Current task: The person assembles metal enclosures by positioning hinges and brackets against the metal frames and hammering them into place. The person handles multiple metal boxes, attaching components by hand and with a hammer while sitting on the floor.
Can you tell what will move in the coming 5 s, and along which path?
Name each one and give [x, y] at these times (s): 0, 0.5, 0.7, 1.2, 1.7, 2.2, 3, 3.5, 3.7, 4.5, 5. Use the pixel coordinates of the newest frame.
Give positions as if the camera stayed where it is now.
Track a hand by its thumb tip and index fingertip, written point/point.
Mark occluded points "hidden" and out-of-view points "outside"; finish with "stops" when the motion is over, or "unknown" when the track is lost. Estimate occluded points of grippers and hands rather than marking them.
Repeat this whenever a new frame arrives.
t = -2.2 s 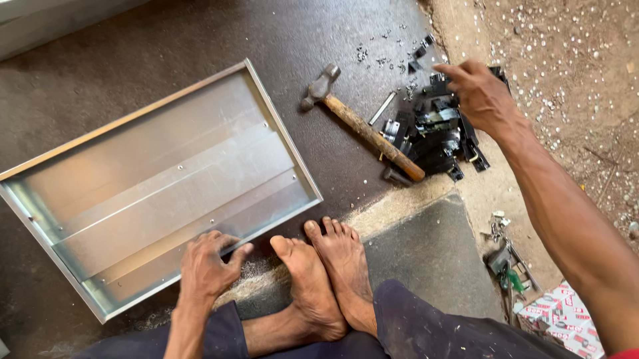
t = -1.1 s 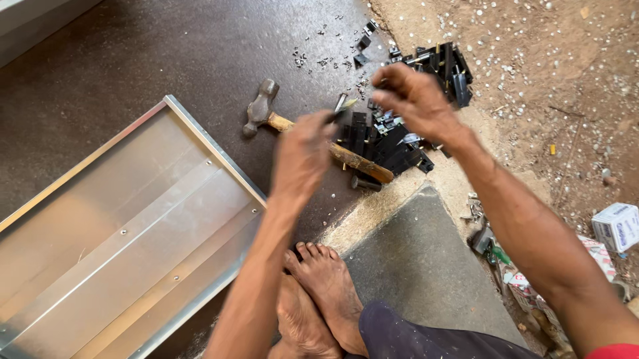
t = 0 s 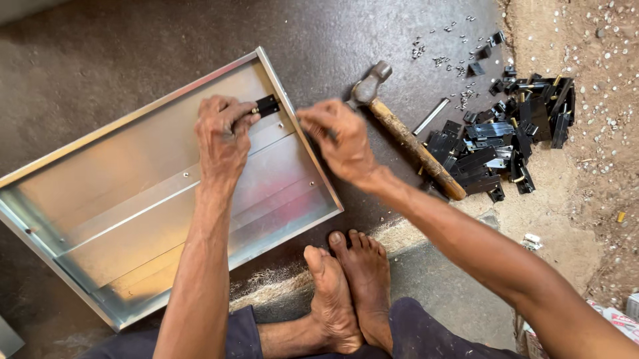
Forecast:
wooden-handled ball-peen hammer: [407, 140] [407, 140] [407, 140] [407, 140] [390, 127] [337, 114] [461, 90] [391, 121] [380, 127] [360, 99] [440, 101]
black spring latch with brass pin: [263, 107] [262, 102] [264, 103] [271, 90] [269, 94] [273, 94] [273, 80] stops
thin steel punch: [430, 117] [430, 117] [430, 117] [430, 117] [430, 117] [430, 117] [420, 107] [242, 47] [267, 51] [279, 54] [405, 62]
left hand: [255, 116]/[253, 103] [260, 116]/[248, 99] [261, 116]/[249, 101] [266, 105]/[256, 90] [264, 106]/[255, 94] [264, 106]/[258, 104] [407, 118]/[410, 112] [248, 57]/[242, 42] [263, 66]/[257, 50] [270, 63]/[270, 53] [425, 158]/[426, 152]
right hand: [303, 121]/[297, 113] [294, 88]/[301, 73] [284, 113]/[298, 107] [316, 130]/[321, 106] [407, 170]/[411, 167] [356, 150]/[367, 166] [470, 141]/[456, 163] [414, 164]/[414, 185] [405, 162]/[405, 186] [389, 144]/[403, 159] [457, 132]/[462, 154]

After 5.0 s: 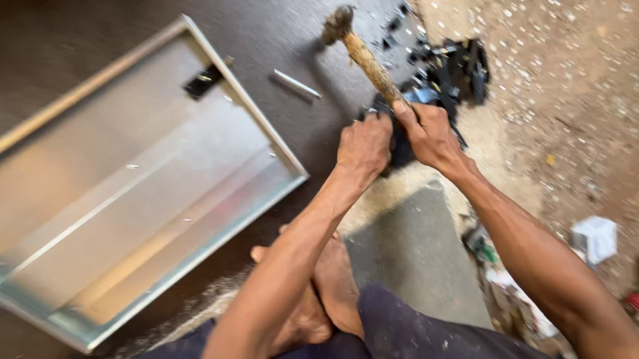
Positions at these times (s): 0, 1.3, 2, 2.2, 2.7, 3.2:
wooden-handled ball-peen hammer: [374, 72] [346, 23] [355, 101] [379, 132] stops
thick steel cylinder punch: hidden [210, 38] [227, 45] [307, 91] stops
left hand: [374, 132]/[374, 126] [205, 49]/[197, 24] [206, 56]/[211, 45] [217, 88]/[194, 70] [215, 83]/[196, 76] [245, 251]/[228, 240]
right hand: [395, 99]/[405, 120] [336, 92]/[341, 113] [374, 131]/[385, 142] [399, 152]/[418, 143] [347, 7]/outside [360, 97]/[363, 90]

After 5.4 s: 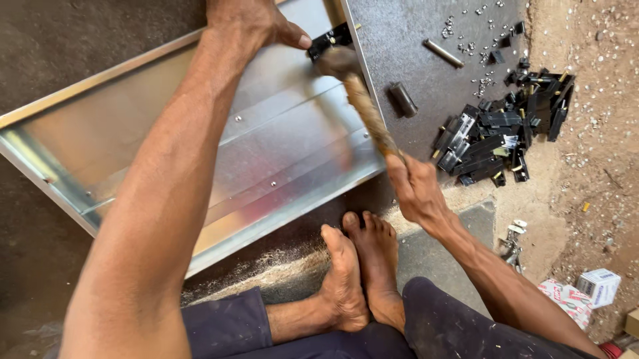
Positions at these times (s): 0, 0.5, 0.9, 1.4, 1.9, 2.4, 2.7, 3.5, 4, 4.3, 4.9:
rectangular sheet-metal panel: [215, 135] [215, 135] [215, 135] [215, 135] [215, 135] [215, 135] [249, 149] [194, 193] [188, 116] [158, 117] [140, 103]
wooden-handled ball-peen hammer: [371, 120] [387, 114] [428, 91] [590, 114] [429, 89] [421, 43] [432, 72] [402, 69] stops
right hand: [398, 160]/[395, 178] [409, 167]/[404, 186] [431, 165]/[415, 180] [497, 162]/[458, 150] [403, 143]/[389, 155] [436, 83]/[445, 109] [472, 129]/[475, 122] [305, 202]/[295, 200] [444, 146]/[458, 120] [446, 155]/[454, 133] [424, 176]/[432, 150]

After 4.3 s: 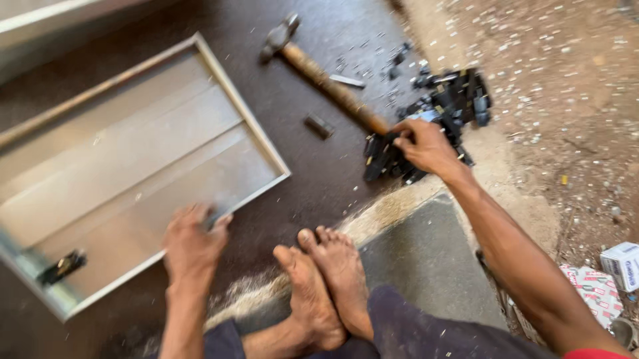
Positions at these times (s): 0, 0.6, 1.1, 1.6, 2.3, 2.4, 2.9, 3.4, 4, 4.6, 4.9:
rectangular sheet-metal panel: [120, 179] [107, 174] stops
black spring latch with brass pin: hidden hidden hidden hidden [376, 147] [373, 156] [211, 161] [209, 160] [212, 157] [227, 149] [224, 153]
left hand: [231, 212]/[217, 203] [325, 194]/[318, 178] [363, 172]/[367, 162] [370, 172]/[372, 161] [363, 164]/[370, 160] [348, 167]/[357, 163] [209, 168]/[213, 160] [222, 165]/[224, 158] [228, 169]/[217, 157] [247, 151]/[235, 155] [244, 155]/[230, 151]
right hand: [396, 145]/[398, 122] [380, 169]/[377, 143] [388, 162]/[384, 153] [393, 163]/[387, 149] [394, 111]/[392, 104] [376, 81]/[378, 75] [346, 64]/[352, 66] [275, 112]/[268, 110] [248, 159]/[260, 153] [338, 113]/[351, 97] [346, 133]/[357, 144]

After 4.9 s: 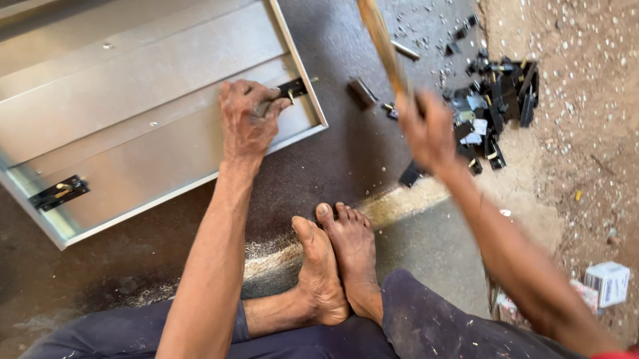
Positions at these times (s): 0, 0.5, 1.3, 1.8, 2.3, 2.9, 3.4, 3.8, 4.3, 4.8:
wooden-handled ball-peen hammer: [382, 42] [343, 109] [406, 150] [386, 138] [361, 120] [399, 159] [397, 152] [500, 74] [604, 120] [427, 134]
black spring latch with brass pin: [291, 90] [288, 90] [306, 94] stops
thin steel punch: [404, 50] [404, 50] [395, 53] [289, 63] [300, 77] [401, 173] stops
thick steel cylinder punch: [362, 93] [362, 93] [362, 93] [362, 93] [362, 93] [362, 93] [283, 60] [304, 68] [306, 64] [414, 138]
left hand: [289, 101]/[275, 94] [288, 96]/[280, 95] [381, 36]/[385, 41] [291, 73]/[297, 56] [295, 85]/[302, 72] [326, 105]/[328, 86] [291, 73]/[294, 52] [298, 80]/[302, 57] [301, 74]/[304, 56] [312, 111]/[309, 87]
right hand: [401, 101]/[406, 115] [363, 148]/[366, 164] [416, 187]/[410, 206] [403, 176]/[402, 197] [390, 163]/[403, 184] [425, 201]/[432, 217] [415, 193]/[415, 214] [468, 165]/[438, 178] [468, 159]/[446, 158] [442, 162]/[457, 167]

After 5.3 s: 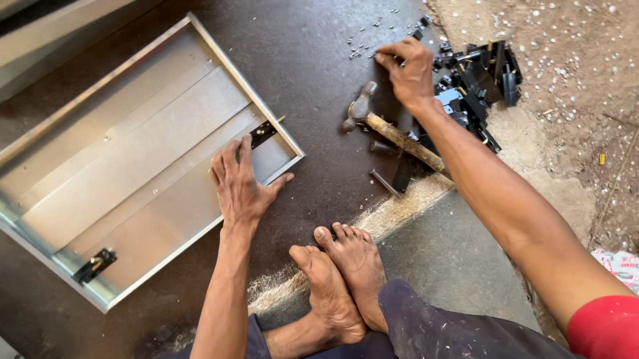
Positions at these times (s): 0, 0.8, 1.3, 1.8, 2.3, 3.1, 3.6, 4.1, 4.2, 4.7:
rectangular sheet-metal panel: [135, 165] [109, 185] [137, 163] [137, 166] [140, 167] [138, 161] stops
wooden-handled ball-peen hammer: [404, 142] [404, 142] [405, 136] [317, 158] [324, 156] [346, 151] [419, 119] [321, 155] [332, 174] [335, 108]
left hand: [294, 180]/[246, 135] [229, 168]/[202, 173] [261, 183]/[247, 183] [261, 184]/[252, 184] [264, 185]/[254, 182] [235, 109]/[221, 109] [248, 116]/[231, 114] [228, 106]/[229, 103] [231, 107]/[227, 101] [245, 110]/[226, 110]
right hand: [379, 57]/[380, 50] [259, 148]/[262, 119] [417, 164]/[437, 155] [344, 196]/[350, 208] [345, 192]/[358, 210] [358, 200]/[362, 204] [368, 188]/[369, 198] [339, 188]/[348, 200] [354, 204]/[359, 217] [344, 135]/[353, 117]

